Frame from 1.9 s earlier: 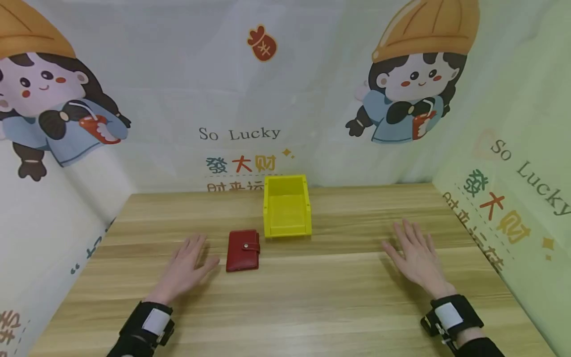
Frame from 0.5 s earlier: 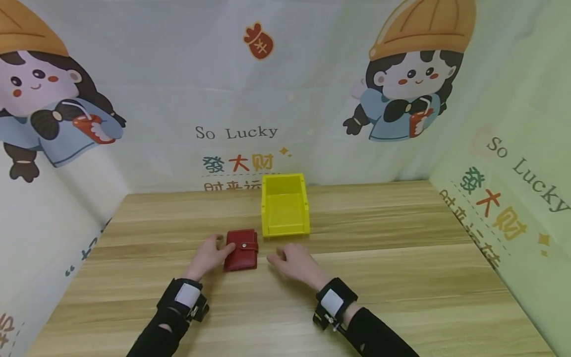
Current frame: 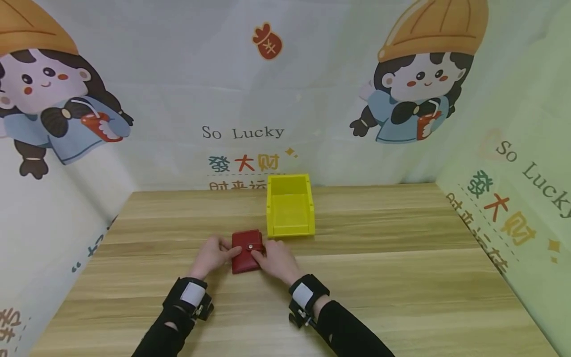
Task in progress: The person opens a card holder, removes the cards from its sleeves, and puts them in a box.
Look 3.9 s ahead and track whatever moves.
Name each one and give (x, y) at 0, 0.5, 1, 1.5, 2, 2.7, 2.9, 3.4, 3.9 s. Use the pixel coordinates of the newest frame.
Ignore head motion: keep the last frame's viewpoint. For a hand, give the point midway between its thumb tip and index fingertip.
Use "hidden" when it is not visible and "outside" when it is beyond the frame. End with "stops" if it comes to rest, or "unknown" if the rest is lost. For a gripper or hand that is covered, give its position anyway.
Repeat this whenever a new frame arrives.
red leather card holder: (247, 252) (254, 259) (276, 268) (295, 273) (310, 276) stops
left hand: (234, 247) (240, 254) (259, 264) (278, 271) (289, 272) (294, 274) stops
right hand: (252, 248) (258, 256) (277, 254) (297, 265) (309, 267) stops

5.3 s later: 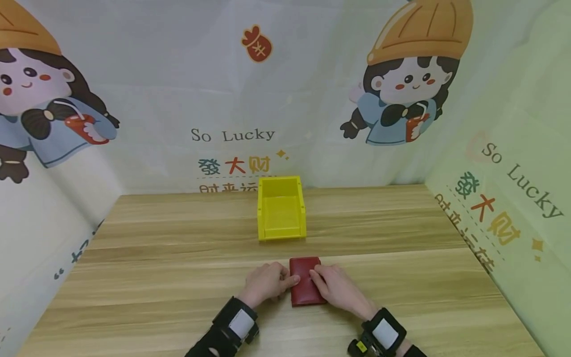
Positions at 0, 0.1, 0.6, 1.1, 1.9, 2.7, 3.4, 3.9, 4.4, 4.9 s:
red leather card holder: (306, 282) (306, 282) (308, 282) (308, 281) (307, 282) (308, 282) (307, 280) (303, 281) (292, 281) (293, 282)
right hand: (305, 271) (305, 271) (313, 269) (332, 271) (315, 268) (309, 270) (307, 267) (292, 258) (285, 268) (309, 272)

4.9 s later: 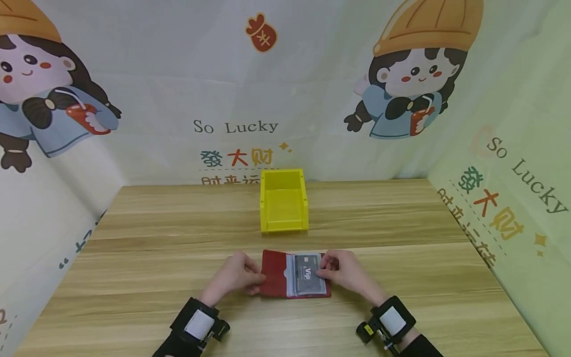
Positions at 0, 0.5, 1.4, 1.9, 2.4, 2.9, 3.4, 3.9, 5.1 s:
black VIP card: (308, 274) (308, 274) (307, 274) (307, 274) (306, 274) (298, 275) (288, 274) (285, 273) (288, 218)
left hand: (260, 274) (271, 270) (289, 263) (291, 265) (288, 266) (282, 266) (275, 264) (270, 262) (273, 212)

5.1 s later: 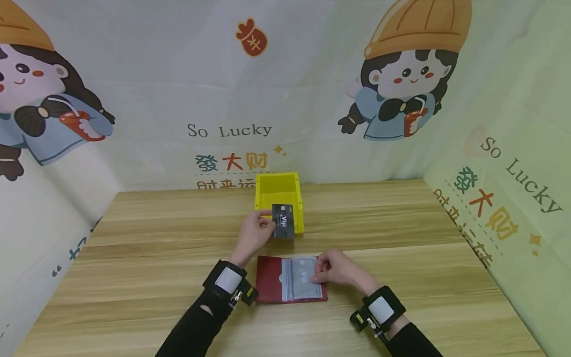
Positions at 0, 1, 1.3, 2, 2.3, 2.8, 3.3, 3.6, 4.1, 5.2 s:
black VIP card: (283, 221) (287, 210) stops
left hand: (268, 215) (276, 203) (277, 211) (281, 216) (282, 217) (279, 229) (272, 267) stops
right hand: (308, 271) (307, 272) (307, 272) (307, 272) (307, 272) (307, 272) (307, 271) (305, 266) (297, 258) (300, 265)

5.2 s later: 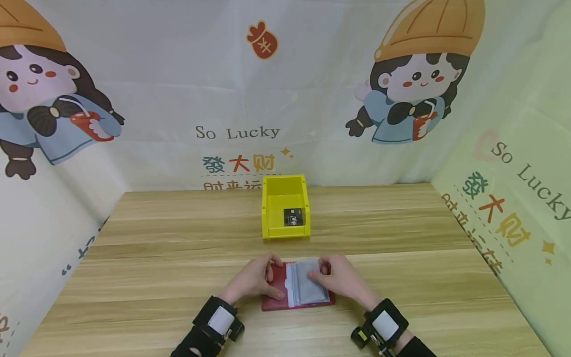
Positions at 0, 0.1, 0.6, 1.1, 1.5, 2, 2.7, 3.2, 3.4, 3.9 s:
left hand: (276, 273) (276, 274) (276, 273) (270, 265) (269, 263) (270, 262) (280, 270) (288, 266) stops
right hand: (306, 268) (307, 269) (298, 272) (292, 271) (285, 278) (282, 279) (307, 263) stops

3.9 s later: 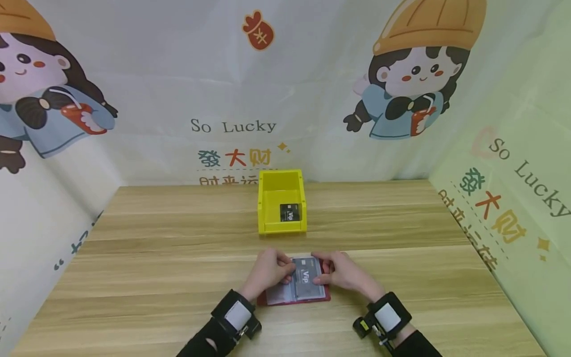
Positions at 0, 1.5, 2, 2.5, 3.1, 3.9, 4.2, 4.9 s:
black VIP card: (306, 277) (297, 279) (287, 278) (283, 279) (281, 264) (290, 225) (290, 217) (290, 208)
left hand: (288, 261) (284, 265) (277, 261) (272, 259) (267, 244) (273, 214) (275, 207) (278, 204)

